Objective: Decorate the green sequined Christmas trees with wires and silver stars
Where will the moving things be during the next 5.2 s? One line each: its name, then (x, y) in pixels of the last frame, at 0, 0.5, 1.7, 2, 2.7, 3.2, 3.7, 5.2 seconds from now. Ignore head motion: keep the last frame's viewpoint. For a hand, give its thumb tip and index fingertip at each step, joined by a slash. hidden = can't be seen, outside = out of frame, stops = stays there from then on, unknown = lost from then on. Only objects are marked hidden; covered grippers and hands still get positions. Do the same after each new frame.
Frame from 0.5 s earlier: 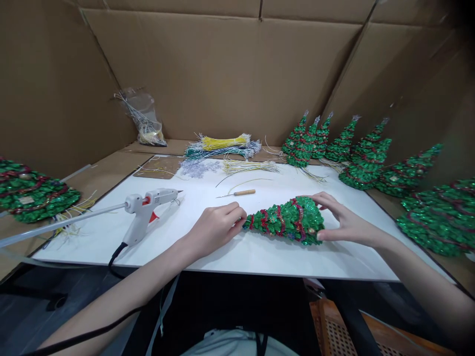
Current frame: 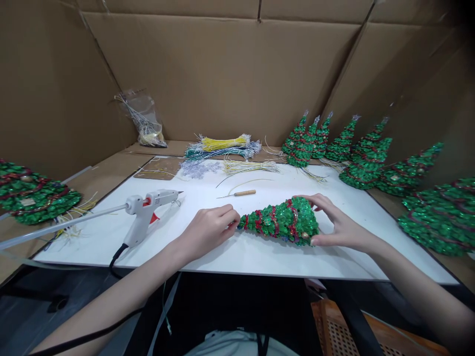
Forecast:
thin green and white wire: (165, 302) (164, 303) (172, 297) (176, 288) (179, 287) (181, 288) (183, 283) (188, 274)
left hand: (232, 221)/(235, 227) (234, 219)/(242, 216) (228, 227)/(227, 222) (223, 228)/(223, 228) (230, 220)/(230, 223) (234, 223)/(234, 227) (227, 231)/(225, 227) (230, 222)/(230, 226)

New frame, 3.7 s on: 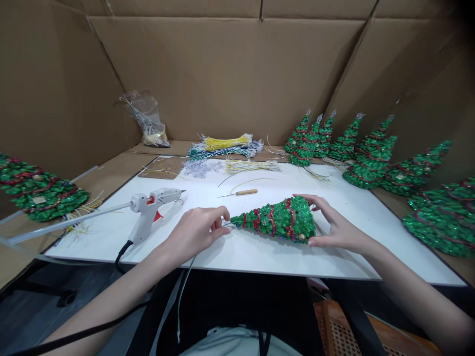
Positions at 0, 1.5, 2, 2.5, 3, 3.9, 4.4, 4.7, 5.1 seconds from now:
thin green and white wire: (185, 280) (188, 271) (181, 280) (191, 275) (225, 228) (220, 232) (232, 228) (229, 228) (224, 230)
left hand: (228, 229)/(226, 225) (231, 221)/(231, 225) (232, 219)/(227, 228) (236, 228)/(234, 220) (219, 229)/(221, 230) (211, 236)/(212, 235) (229, 225)/(233, 228) (227, 230)/(229, 228) (215, 234)/(221, 233)

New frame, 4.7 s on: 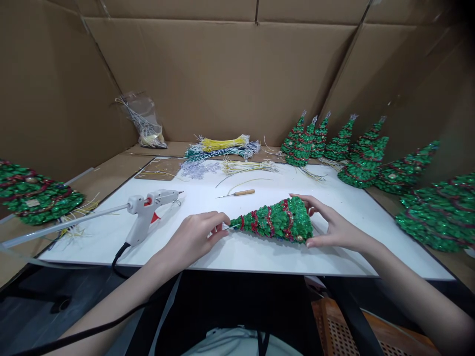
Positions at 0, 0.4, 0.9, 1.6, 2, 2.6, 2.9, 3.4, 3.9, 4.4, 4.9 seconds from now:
thin green and white wire: (226, 228) (222, 230) hidden hidden (324, 235) (324, 235) (324, 235) (331, 238) (337, 243) stops
left hand: (225, 231)/(227, 229) (213, 235)/(219, 234) (233, 227)/(238, 230) (230, 231)/(236, 231) (234, 230)/(239, 231) (233, 228)/(238, 229) (233, 231)/(238, 230) (223, 239)/(227, 232) (225, 234)/(227, 233) (227, 230)/(229, 232) (230, 227)/(230, 234)
right hand: (302, 242)/(292, 196) (301, 242)/(292, 196) (301, 242)/(293, 196) (307, 253)/(292, 197) (304, 252)/(295, 194) (311, 239)/(317, 188) (315, 232)/(312, 226) (309, 228)/(316, 234) (305, 229)/(312, 236) (303, 229)/(309, 236) (307, 226)/(307, 232)

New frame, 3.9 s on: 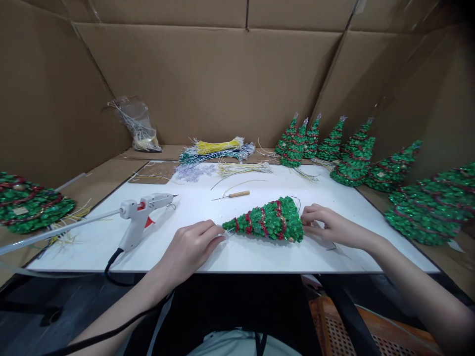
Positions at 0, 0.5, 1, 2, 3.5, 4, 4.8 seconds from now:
thin green and white wire: (327, 240) (325, 242) (326, 242) hidden (328, 249) (331, 247) (338, 243)
left hand: (220, 236)/(222, 235) (222, 232)/(224, 233) (225, 228)/(225, 236) (224, 232)/(225, 235) (229, 232)/(227, 238) (228, 230)/(227, 237) (231, 227)/(227, 235)

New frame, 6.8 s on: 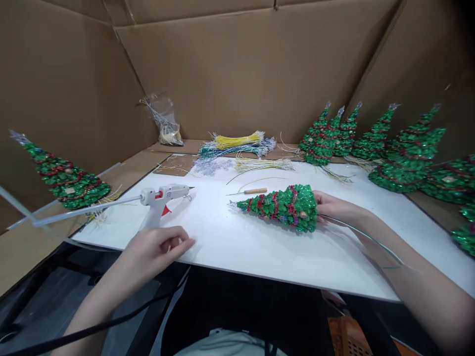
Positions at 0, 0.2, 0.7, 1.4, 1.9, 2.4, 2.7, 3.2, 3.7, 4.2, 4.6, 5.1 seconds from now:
white hot glue gun: (160, 200) (160, 200) (161, 197) (199, 221) (216, 225) (220, 228) (221, 228) (219, 227) (221, 226) stops
left hand: (195, 239)/(187, 251) (156, 238)/(145, 247) (175, 208)/(158, 221) (211, 228)/(207, 226) (219, 228)/(209, 240) (215, 233)/(211, 241) (215, 233)/(214, 240) (216, 233)/(211, 242) stops
right hand: (297, 215)/(293, 217) (297, 215)/(304, 220) (296, 216)/(306, 220) (297, 215)/(303, 219) (296, 215)/(309, 219) (296, 215)/(303, 218) (296, 214)/(305, 218) (295, 215)/(300, 218) stops

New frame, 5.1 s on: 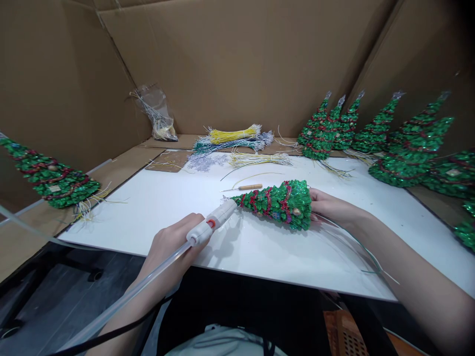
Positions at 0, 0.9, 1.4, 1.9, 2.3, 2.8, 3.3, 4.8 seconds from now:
white hot glue gun: (211, 223) (212, 223) (211, 222) (211, 223) (212, 222) (208, 223) (209, 222) (161, 202)
left hand: (208, 231)/(202, 242) (210, 230)/(203, 241) (210, 231)/(202, 242) (210, 231)/(203, 241) (211, 230)/(203, 240) (207, 231)/(202, 241) (208, 230)/(201, 240) (151, 223)/(150, 216)
right hand: (289, 211)/(292, 216) (289, 212)/(283, 211) (290, 211)/(294, 216) (290, 210)/(297, 216) (289, 211)/(293, 217) (290, 212)/(297, 217) (290, 212)/(300, 217) (293, 212)/(288, 211)

